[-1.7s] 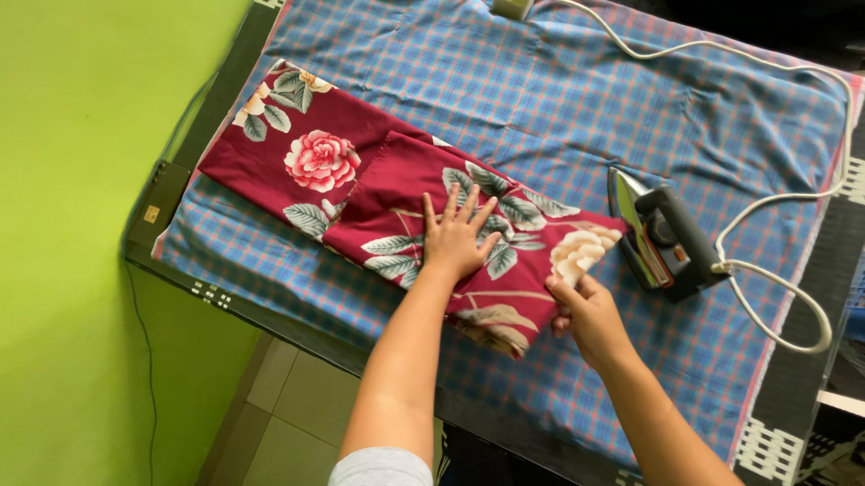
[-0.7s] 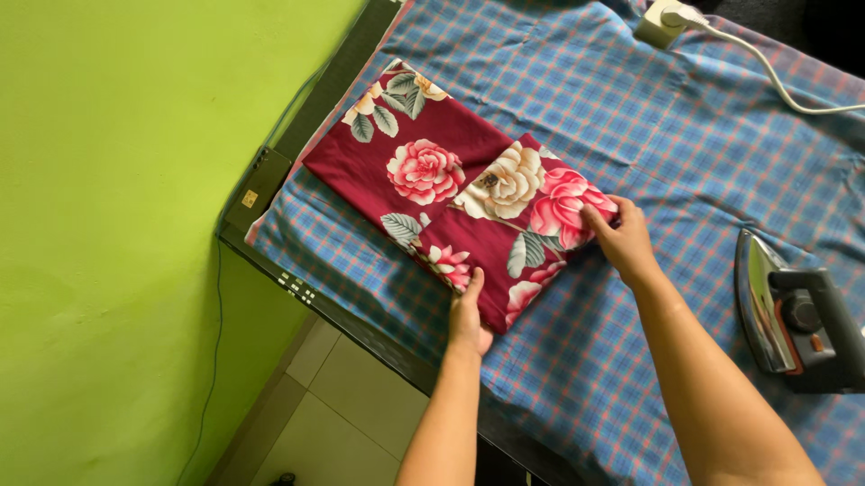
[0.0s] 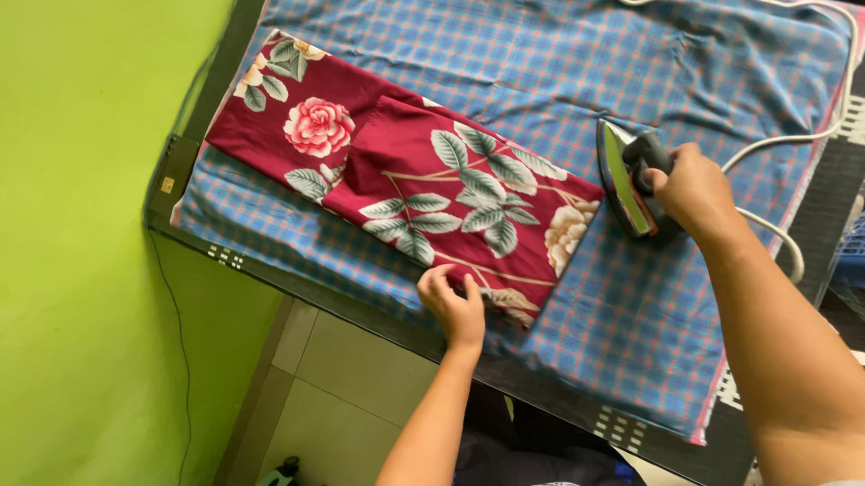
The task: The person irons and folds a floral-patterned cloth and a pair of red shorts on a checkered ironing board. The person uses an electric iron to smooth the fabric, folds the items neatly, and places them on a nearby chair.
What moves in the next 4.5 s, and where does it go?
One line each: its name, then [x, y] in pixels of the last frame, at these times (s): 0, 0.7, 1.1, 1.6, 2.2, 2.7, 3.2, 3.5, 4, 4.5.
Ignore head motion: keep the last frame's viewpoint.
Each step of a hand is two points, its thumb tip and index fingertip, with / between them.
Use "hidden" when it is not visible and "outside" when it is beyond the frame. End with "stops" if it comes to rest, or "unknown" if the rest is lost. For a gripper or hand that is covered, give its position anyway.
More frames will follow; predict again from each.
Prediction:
maroon floral cloth: [403, 182] [408, 175] [432, 183] [433, 178] [426, 173] [415, 179] [418, 173] [412, 173] [422, 169] [433, 172]
black electric iron: [638, 182] [700, 151] [700, 151] [708, 148] [609, 138] [461, 151] [494, 219] [537, 237] [648, 186] [686, 176]
left hand: [468, 278]/[448, 268] [511, 303]/[504, 309] [531, 297]/[537, 307] [534, 292]/[535, 305] [445, 245]/[449, 258] [407, 230]/[410, 246] [391, 223]/[405, 234] [389, 222]/[374, 225] [530, 229]/[516, 195] [517, 222]/[501, 187]
right hand: [644, 172]/[671, 159] [574, 180]/[584, 175] [593, 180]/[602, 172] [635, 165]/[643, 143] [609, 148]/[624, 123] [445, 148]/[466, 129] [473, 226]/[500, 218] [515, 243]/[539, 233] [631, 166]/[662, 153] [579, 244]/[597, 251]

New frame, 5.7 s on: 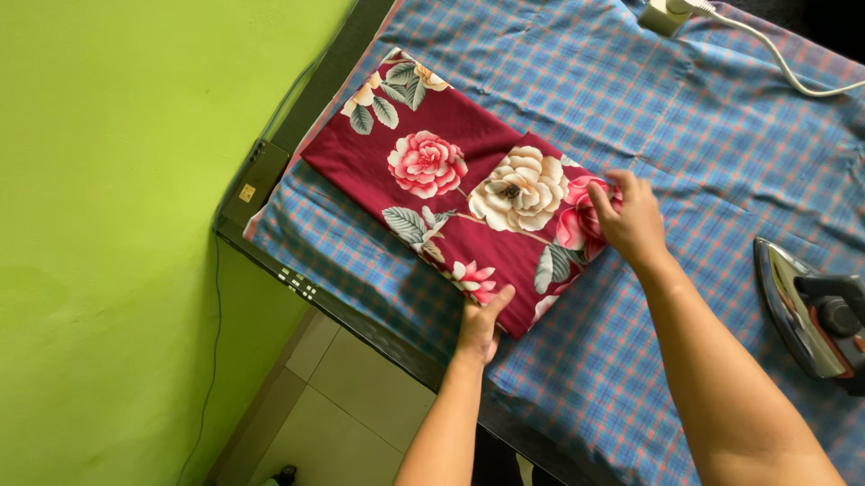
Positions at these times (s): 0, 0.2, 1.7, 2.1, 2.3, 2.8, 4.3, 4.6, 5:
maroon floral cloth: [459, 189] [463, 194] [527, 231] [549, 237] [549, 237] [549, 237] [549, 237] [549, 237] [571, 239]
black electric iron: [818, 313] [818, 313] [818, 313] [818, 313] [787, 295] [615, 298] [617, 231] [707, 260] [776, 277]
left hand: [503, 292]/[483, 268] [498, 284]/[501, 275] [570, 269]/[565, 233] [599, 265]/[590, 227] [632, 276]/[618, 234] [485, 294]/[463, 269] [545, 282]/[534, 245] [531, 280]/[532, 247] [510, 270]/[503, 264]
right hand: [590, 188]/[603, 181] [589, 194]/[600, 193] [589, 282]/[588, 247] [778, 284]/[814, 248] [801, 286]/[834, 264] [609, 298]/[628, 284] [603, 210]/[631, 196] [705, 240]/[739, 228] [669, 311]/[678, 318]

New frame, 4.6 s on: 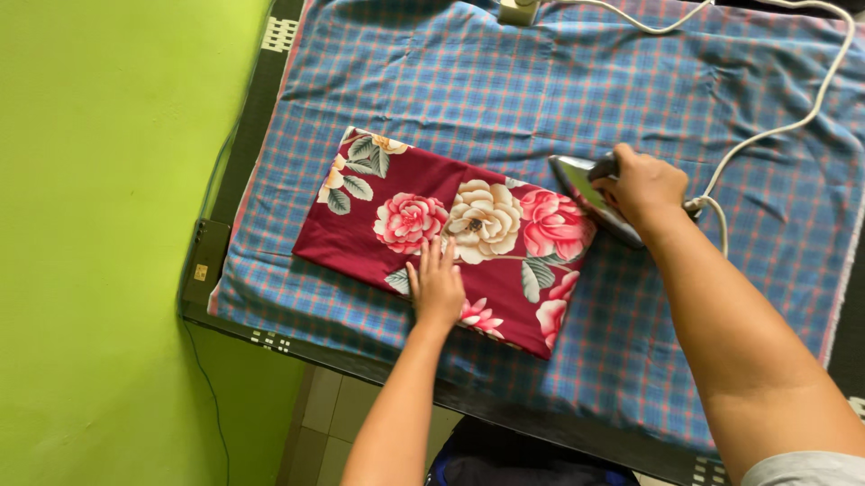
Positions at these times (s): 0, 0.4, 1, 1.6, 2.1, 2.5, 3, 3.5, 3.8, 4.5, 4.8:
maroon floral cloth: [443, 232] [473, 221] [411, 200] [357, 184] [345, 189] [347, 186] [472, 207] [478, 206] [471, 213] [457, 203] [457, 203]
black electric iron: [608, 196] [666, 192] [666, 192] [666, 192] [666, 192] [666, 192] [666, 192] [643, 197] [519, 185] [419, 217] [448, 280]
left hand: [457, 267]/[449, 237] [440, 263]/[432, 260] [432, 281]/[427, 266] [354, 183]/[358, 192] [316, 219]/[314, 221] [328, 216]/[328, 216] [400, 197]/[384, 201] [395, 208]/[394, 213] [434, 249]/[431, 254] [382, 243]/[390, 246] [385, 218]/[401, 220]
right hand: [591, 181]/[617, 160] [589, 254]/[602, 257] [446, 202]/[446, 202] [420, 177]/[418, 178] [430, 211]/[446, 209] [405, 190]/[423, 178] [590, 222]/[618, 208] [640, 180]/[664, 163] [507, 193]/[535, 160] [394, 206]/[407, 197] [427, 284]/[442, 269]

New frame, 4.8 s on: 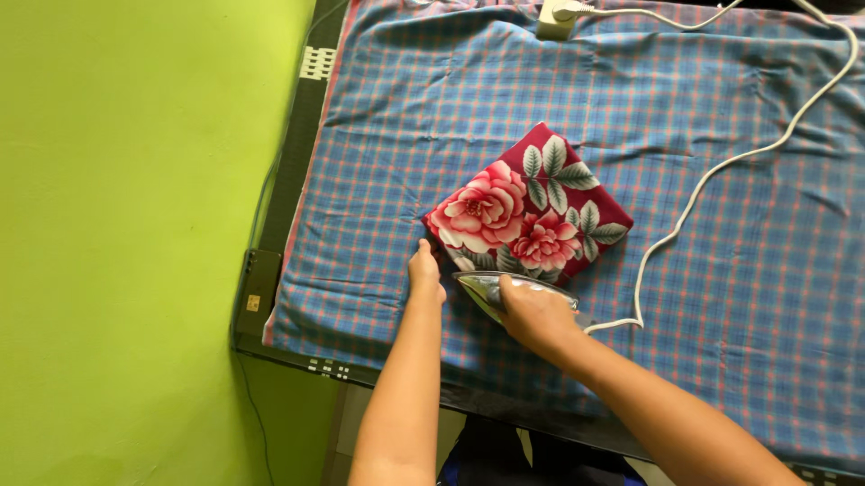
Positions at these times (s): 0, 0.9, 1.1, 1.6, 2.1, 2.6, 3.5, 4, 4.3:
maroon floral cloth: [527, 219] [542, 228] [542, 218] [612, 128] [556, 204] [530, 197] [520, 213] [512, 224] [512, 227]
black electric iron: [516, 300] [587, 182] [620, 205] [686, 239] [695, 234] [482, 210] [512, 249] [532, 164] [554, 173]
left hand: [424, 240]/[439, 241] [454, 253]/[452, 256] [454, 235]/[453, 239] [569, 94]/[563, 67] [537, 322]/[543, 319] [433, 248]/[432, 252] [450, 246]/[446, 255] [437, 263]/[431, 270] [430, 264]/[427, 270]
right hand: [493, 305]/[507, 289] [568, 159]/[600, 146] [600, 185]/[633, 175] [674, 208]/[708, 206] [683, 201]/[719, 199] [457, 209]/[472, 192] [495, 240]/[513, 221] [503, 153]/[522, 133] [533, 158]/[554, 139]

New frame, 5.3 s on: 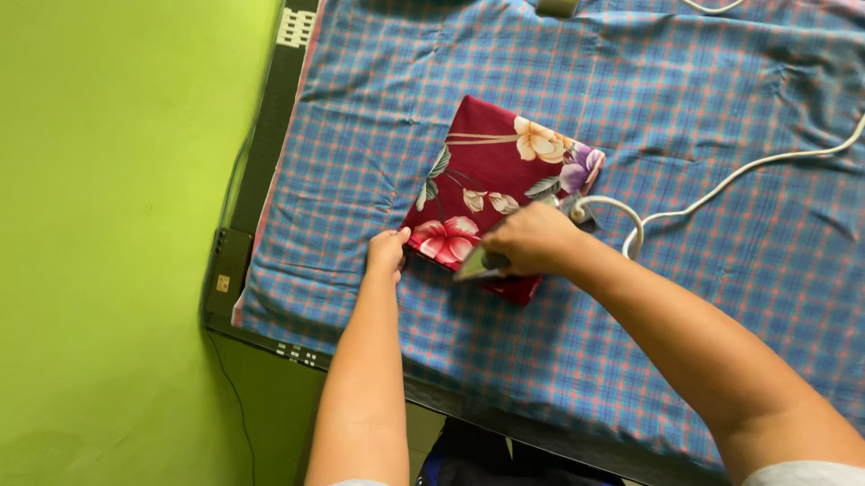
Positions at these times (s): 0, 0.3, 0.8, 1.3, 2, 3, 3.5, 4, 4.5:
maroon floral cloth: [503, 196] [501, 198] [502, 201] [495, 204] [481, 190] [365, 150] [281, 210] [271, 199] [271, 199]
black electric iron: [520, 246] [526, 273] [523, 189] [611, 180] [849, 76] [787, 130] stops
left hand: [407, 230]/[407, 235] [408, 228]/[409, 234] [411, 230]/[410, 236] [408, 229]/[406, 233] [409, 211]/[404, 212] [224, 244]/[211, 231] [262, 225]/[224, 200] outside outside
right hand: [506, 269]/[505, 254] [521, 301]/[512, 292] [501, 193]/[525, 183] [599, 165]/[627, 154] [826, 113]/[854, 111] [400, 204]/[418, 181] [417, 242]/[454, 200] outside outside

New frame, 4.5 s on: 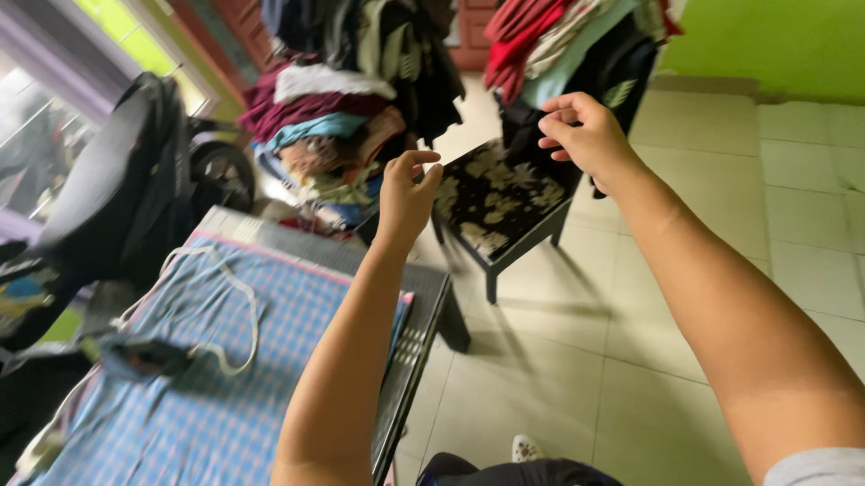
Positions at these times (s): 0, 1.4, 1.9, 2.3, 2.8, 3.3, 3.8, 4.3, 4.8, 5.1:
dark red shorts: [516, 24] outside outside outside [477, 71] [366, 297] [403, 352] [474, 194] [570, 91] [583, 81]
left hand: [438, 167]/[434, 156] outside outside outside [385, 75]/[408, 42] [324, 329]/[301, 335] [316, 337]/[303, 332] [420, 218]/[411, 210] [474, 85]/[479, 71] [464, 93]/[473, 86]
right hand: [545, 124]/[545, 110] outside outside outside [459, 23]/[428, 5] [333, 222]/[323, 224] [340, 291]/[321, 308] [468, 102]/[466, 94] [623, 4]/[618, 8] outside

